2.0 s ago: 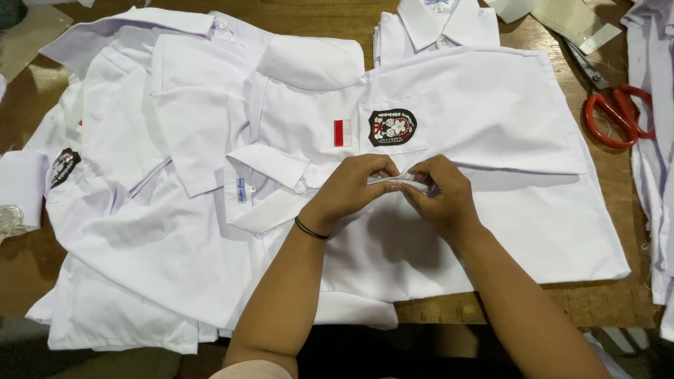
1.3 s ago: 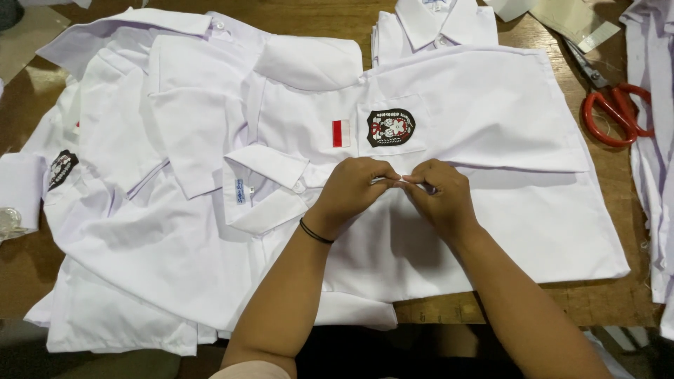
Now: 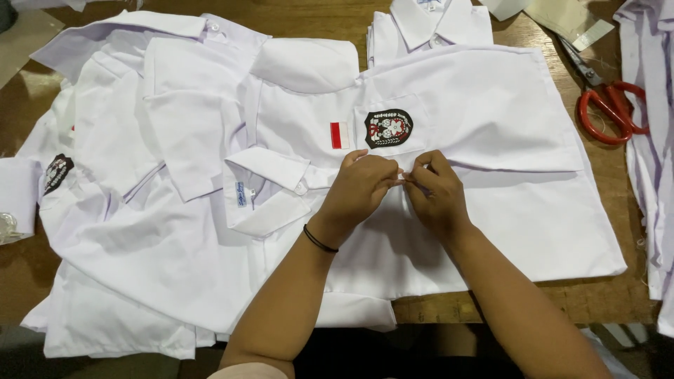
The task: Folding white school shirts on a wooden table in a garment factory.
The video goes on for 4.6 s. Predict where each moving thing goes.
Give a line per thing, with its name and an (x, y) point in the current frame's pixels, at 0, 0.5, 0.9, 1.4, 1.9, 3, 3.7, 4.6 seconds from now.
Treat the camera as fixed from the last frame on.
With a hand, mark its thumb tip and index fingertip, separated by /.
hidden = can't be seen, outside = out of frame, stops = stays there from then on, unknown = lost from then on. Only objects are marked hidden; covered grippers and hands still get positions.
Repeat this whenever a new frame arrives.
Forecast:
left hand: (397, 180)/(393, 184) (397, 194)/(396, 187) (387, 193)/(392, 188) (391, 200)/(393, 189) (439, 171)/(439, 167) (445, 164)/(449, 165) (453, 172)/(452, 172) (458, 169)/(457, 158)
right hand: (406, 173)/(411, 184) (412, 183)/(414, 179) (492, 166)/(488, 161) (512, 158)/(512, 153) (449, 185)/(452, 180) (445, 184)/(452, 173) (447, 181)/(459, 178) (448, 177)/(458, 175)

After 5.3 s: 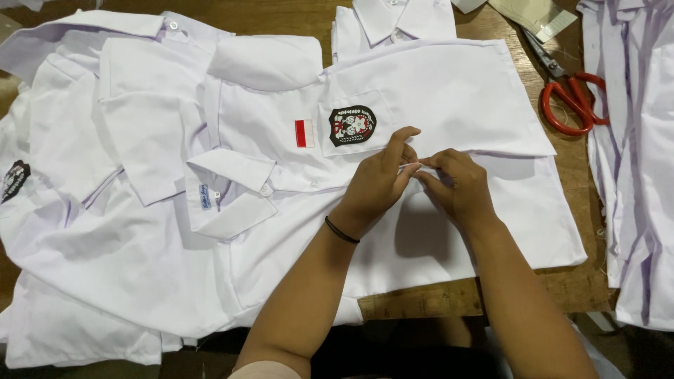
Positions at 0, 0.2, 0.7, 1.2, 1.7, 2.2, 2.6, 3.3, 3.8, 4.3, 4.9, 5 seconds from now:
left hand: (415, 166)/(416, 130) (413, 168)/(418, 130) (410, 170)/(427, 143) (409, 173)/(419, 155) (435, 171)/(434, 156) (465, 152)/(467, 144) (481, 148)/(475, 143) (481, 152)/(473, 152) (484, 154)/(476, 155) (486, 159)/(483, 154) stops
right hand: (414, 171)/(424, 164) (415, 170)/(425, 166) (419, 164)/(423, 171) (420, 167)/(420, 173) (469, 169)/(487, 156) (471, 169)/(473, 159) (479, 165)/(484, 159) (479, 164)/(485, 160) (479, 164)/(485, 162) (477, 166)/(487, 162) (478, 161)/(485, 153) (479, 160)/(485, 157)

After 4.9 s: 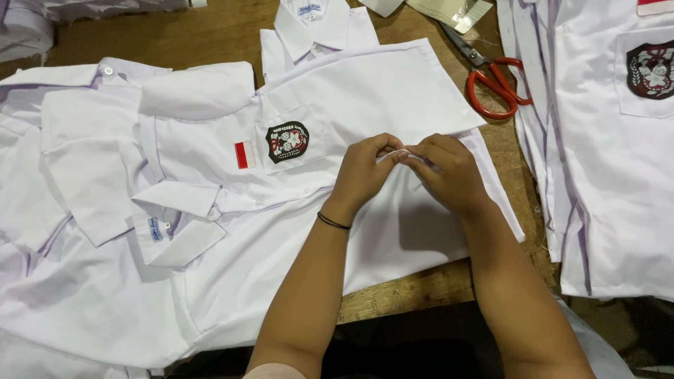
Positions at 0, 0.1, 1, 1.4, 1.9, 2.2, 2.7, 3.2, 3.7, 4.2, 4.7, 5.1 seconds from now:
white short-sleeved school shirt: (321, 187) (319, 187) (320, 188) (319, 187) (319, 187) (319, 188) (320, 187) (320, 187) (325, 184) (321, 189) (312, 197) (312, 201)
left hand: (405, 154)/(404, 150) (404, 154)/(404, 151) (401, 154)/(405, 153) (401, 155)/(402, 152) (400, 160)/(400, 159) (402, 159)/(399, 148) (400, 159)/(399, 158) (405, 156)/(401, 155) (400, 155)/(406, 148) (377, 209)/(381, 174) (262, 271)/(252, 232) (257, 269)/(248, 235)
right hand: (402, 158)/(408, 149) (403, 158)/(408, 153) (406, 153)/(413, 159) (405, 156)/(409, 150) (408, 154)/(412, 155) (406, 158)/(412, 152) (404, 155)/(410, 156) (407, 151)/(413, 159) (409, 150)/(413, 157) (423, 155)/(425, 144) (477, 141)/(478, 148) (477, 156)/(473, 147)

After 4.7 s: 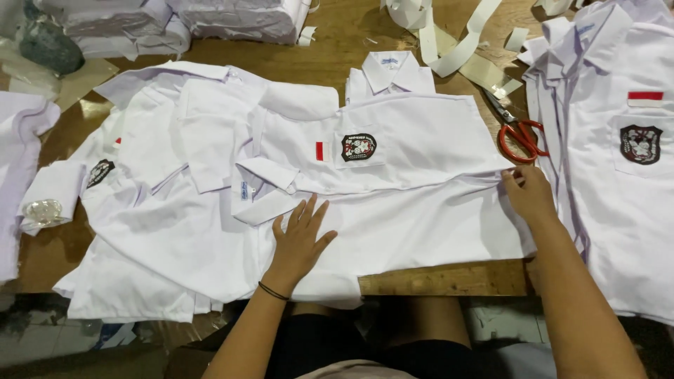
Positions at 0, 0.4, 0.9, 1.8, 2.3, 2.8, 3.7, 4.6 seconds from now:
left hand: (334, 231)/(326, 204) (331, 228)/(322, 206) (331, 228)/(322, 207) (301, 191)/(303, 182) (288, 186)/(268, 199) (272, 186)/(264, 195) (278, 187)/(268, 196) (322, 240)/(308, 215)
right hand: (506, 172)/(505, 180) (505, 185)/(502, 178) (500, 177)/(502, 170) (518, 206)/(531, 195) (514, 212)/(524, 223) (516, 214)/(526, 217) (505, 176)/(509, 175) (480, 213)/(495, 192)

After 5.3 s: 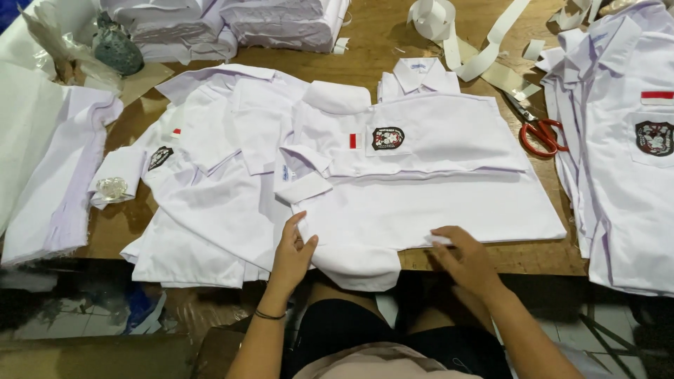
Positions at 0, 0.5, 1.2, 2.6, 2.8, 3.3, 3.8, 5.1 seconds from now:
white short-sleeved school shirt: (402, 176) (420, 189) (476, 187) (433, 179) (414, 204) (419, 199) (414, 201) (433, 198)
left hand: (313, 238)/(302, 216) (393, 284)/(407, 242) (369, 194)/(381, 187) (319, 21)/(309, 24) (334, 106)/(335, 92) (393, 205)/(381, 184) (373, 211)/(367, 183) (445, 124)/(448, 104)
right hand: (430, 248)/(431, 234) (409, 259)/(409, 244) (667, 175)/(662, 163) (619, 16)/(613, 7) (500, 109)/(499, 90) (422, 203)/(429, 185) (454, 207)/(464, 184) (495, 298)/(506, 285)

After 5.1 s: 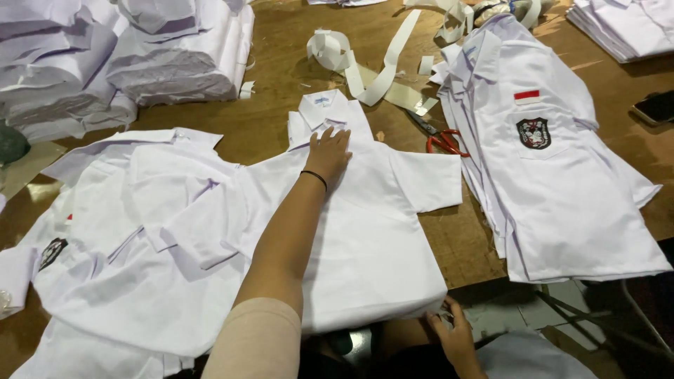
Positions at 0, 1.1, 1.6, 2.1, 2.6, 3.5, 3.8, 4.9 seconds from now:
white short-sleeved school shirt: (353, 226) (320, 279) (352, 284) (358, 266) (351, 262) (362, 263) (358, 261) (354, 264)
left hand: (348, 152)/(348, 132) (58, 300)/(55, 247) (219, 276)/(234, 263) (241, 247)/(252, 236) (227, 248)/(229, 219) (275, 235)/(275, 210) (326, 246)/(320, 225) (251, 256)/(250, 235)
right hand: (431, 314)/(440, 296) (567, 197)/(554, 204) (419, 182)/(420, 177) (450, 186)/(460, 183) (453, 183)/(459, 188) (391, 202)/(389, 183) (328, 247)/(322, 225) (263, 264)/(262, 240)

